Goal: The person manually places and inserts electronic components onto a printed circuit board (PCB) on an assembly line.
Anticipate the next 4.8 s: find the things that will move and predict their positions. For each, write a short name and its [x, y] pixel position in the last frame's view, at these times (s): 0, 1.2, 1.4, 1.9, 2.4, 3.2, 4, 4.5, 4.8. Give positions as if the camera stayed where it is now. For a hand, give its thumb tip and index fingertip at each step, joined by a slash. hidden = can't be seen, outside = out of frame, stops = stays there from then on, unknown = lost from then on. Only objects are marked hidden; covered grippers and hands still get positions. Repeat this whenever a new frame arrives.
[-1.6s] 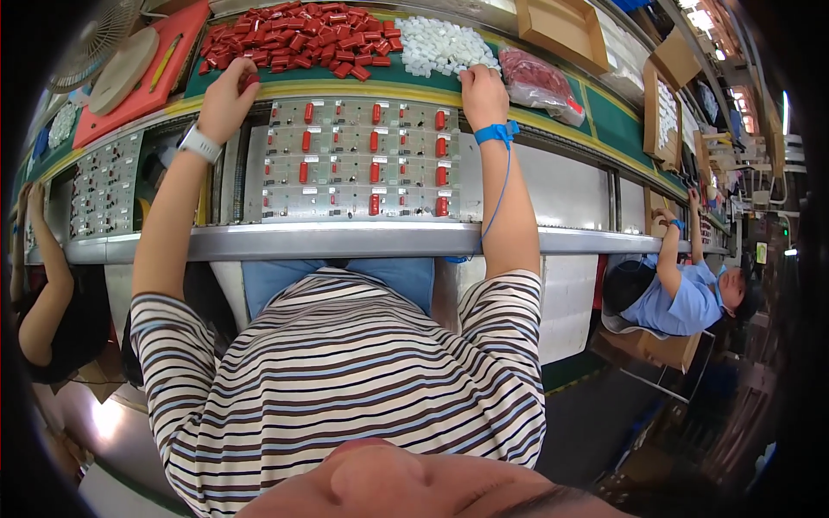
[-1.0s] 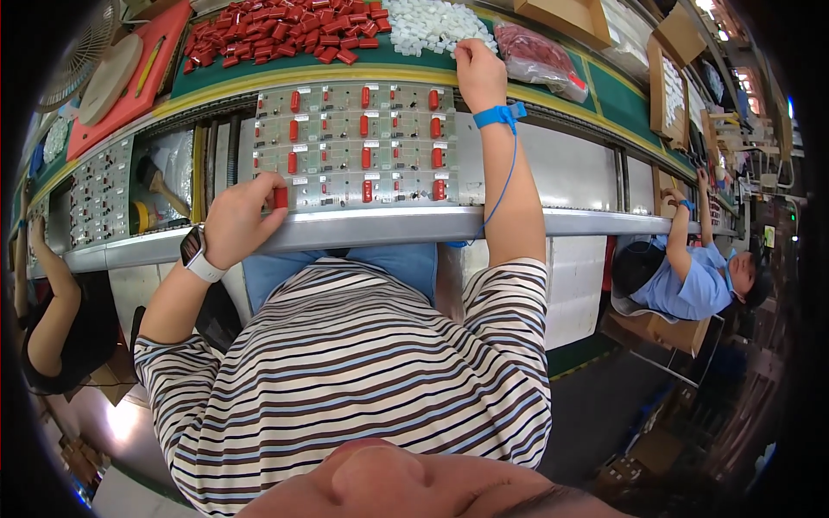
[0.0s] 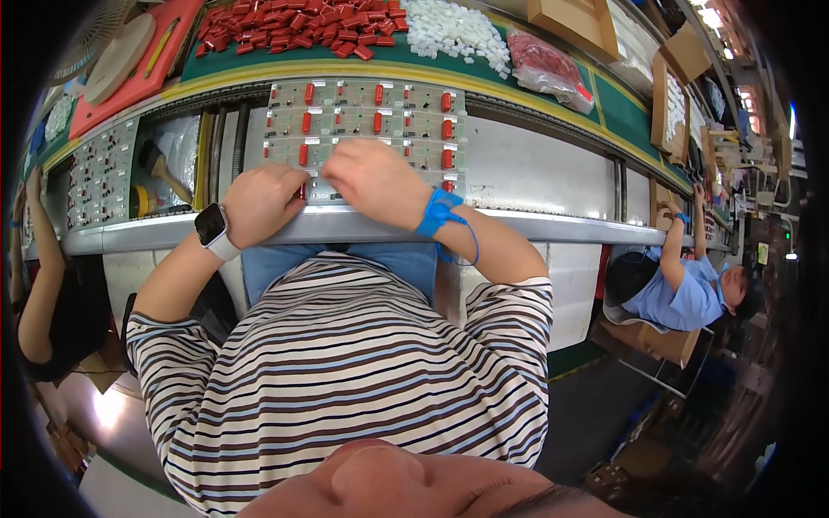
circuit board panel: [365, 142] [335, 132] [353, 132] [486, 146] [611, 178] [628, 180] [628, 180] hidden hidden
circuit board panel: [101, 175] [101, 175] [101, 175] [127, 163] [149, 161] [278, 143] [303, 138] stops
left hand: [293, 202]/[303, 179] [178, 452]/[208, 456] [122, 216]/[132, 191] [74, 191]/[76, 200] [80, 195]/[82, 194] [179, 162]/[183, 150] [249, 49]/[255, 38] [357, 82]/[369, 59] [359, 94]/[363, 74]
right hand: [336, 178]/[331, 171] [272, 183]/[264, 178] [282, 185]/[282, 181] [425, 173]/[421, 165] [557, 171]/[560, 172] [444, 65]/[444, 56] [406, 89]/[405, 85] [397, 106]/[386, 107] [396, 103]/[387, 95]

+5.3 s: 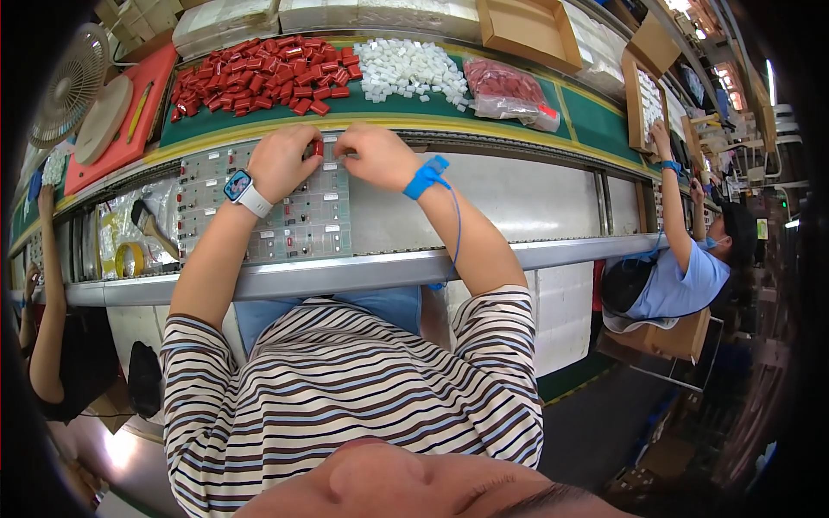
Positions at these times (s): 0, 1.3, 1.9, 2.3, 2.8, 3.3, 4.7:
red capacitor: hidden hidden [320, 108] [315, 170] [319, 176] stops
left hand: [315, 156]/[316, 140] [307, 116]/[310, 104] [309, 131]/[314, 118] [310, 181]/[314, 163] [315, 185]/[316, 169] [322, 183]/[319, 168] [315, 197]/[318, 177]
right hand: [350, 156]/[342, 153] [383, 105]/[385, 101] [353, 179]/[346, 175] [351, 181]/[345, 176] [386, 119]/[382, 102] [392, 108]/[388, 102] [351, 216]/[346, 210]

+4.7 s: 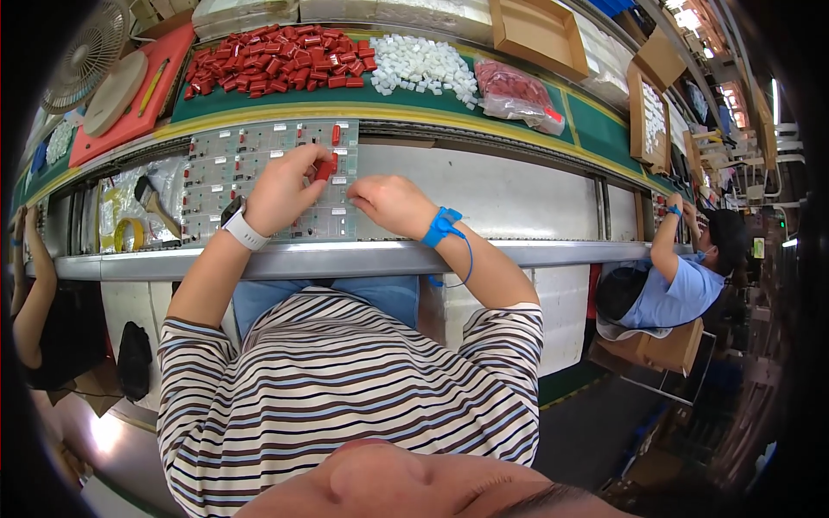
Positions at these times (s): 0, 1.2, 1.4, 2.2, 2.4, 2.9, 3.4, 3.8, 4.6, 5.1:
red capacitor: [324, 170] [343, 190] stops
red capacitor: hidden hidden hidden hidden hidden [313, 144] [322, 225] [325, 226] [328, 226] [345, 226]
left hand: [323, 181]/[328, 162] [322, 205]/[329, 186] [322, 204]/[330, 189] [307, 86]/[306, 82] [305, 86]/[303, 79] [309, 140]/[315, 131] [316, 235]/[320, 216] [319, 235]/[324, 217] [320, 232]/[321, 218] [324, 235]/[324, 224]
right hand: [356, 203]/[352, 198] [413, 97]/[408, 95] [415, 97]/[412, 96] [364, 194]/[361, 187] [359, 224]/[357, 218] [358, 237]/[355, 230] [394, 94]/[400, 88] [398, 94]/[403, 93] stops

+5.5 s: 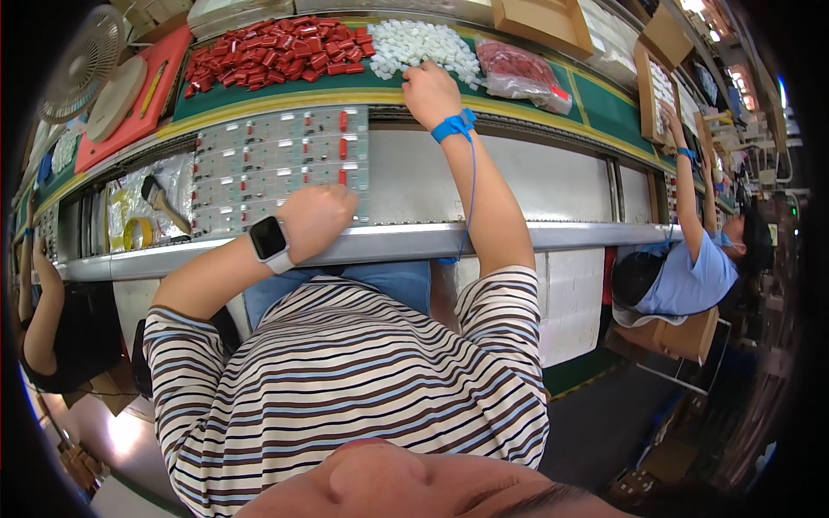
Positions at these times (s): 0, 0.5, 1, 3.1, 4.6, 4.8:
left hand: [344, 222]/[343, 210] [321, 118]/[324, 111] [282, 80]/[285, 72] [310, 131]/[313, 117] [297, 145]/[302, 125] [298, 155]/[303, 136]
right hand: [407, 83]/[409, 80] [417, 81]/[419, 79] [341, 123]/[336, 120] [417, 80]/[423, 77] [333, 160]/[338, 154] [331, 164]/[337, 156]

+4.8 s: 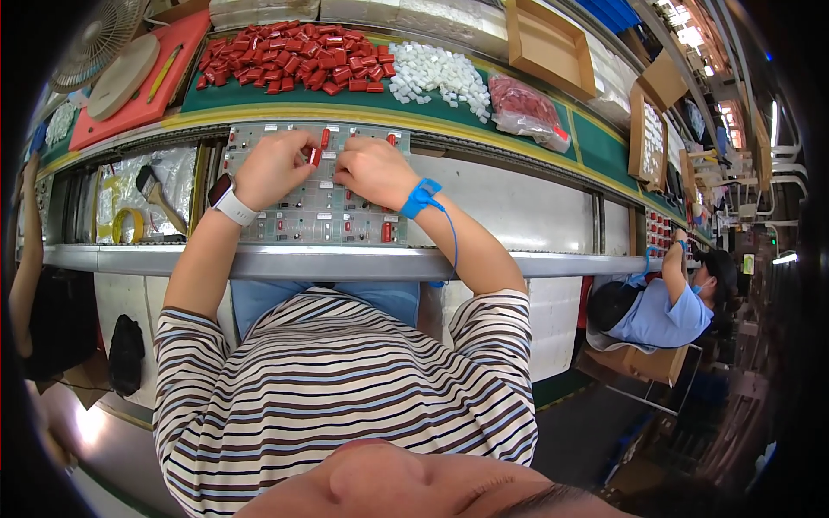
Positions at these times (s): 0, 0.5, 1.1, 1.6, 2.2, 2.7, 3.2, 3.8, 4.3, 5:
red capacitor: hidden hidden hidden hidden hidden hidden hidden [302, 172] [305, 177] [310, 190]
left hand: [308, 167]/[315, 148] [310, 173]/[312, 158] [310, 172]/[312, 157] [311, 173]/[313, 157] [290, 112]/[287, 103] [283, 84]/[273, 74] [264, 88]/[268, 74] [298, 183]/[303, 163] [302, 190]/[305, 174] [304, 201]/[306, 181]
right hand: [338, 178]/[344, 172] [418, 106]/[421, 95] [420, 103]/[421, 102] [420, 103]/[421, 100] [404, 110]/[406, 105] [344, 198]/[335, 196] [342, 202]/[335, 199] [335, 193]/[334, 188] [336, 189]/[337, 184] [339, 186]/[338, 184]

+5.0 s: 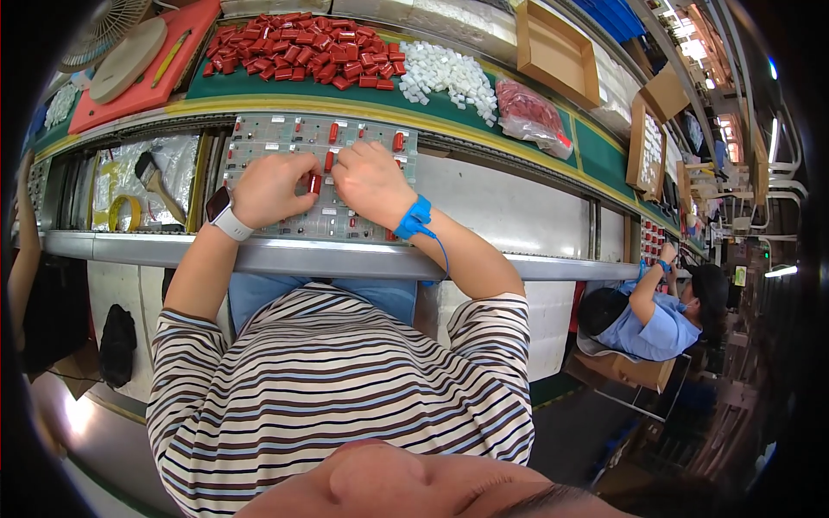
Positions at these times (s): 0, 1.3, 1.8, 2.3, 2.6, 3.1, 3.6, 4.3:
right hand: [344, 182]/[343, 180] [402, 122]/[406, 115] [455, 108]/[456, 102] [451, 106]/[446, 97] [450, 106]/[444, 99] [450, 107]/[443, 99] [447, 107]/[452, 104] [449, 108]/[452, 105]

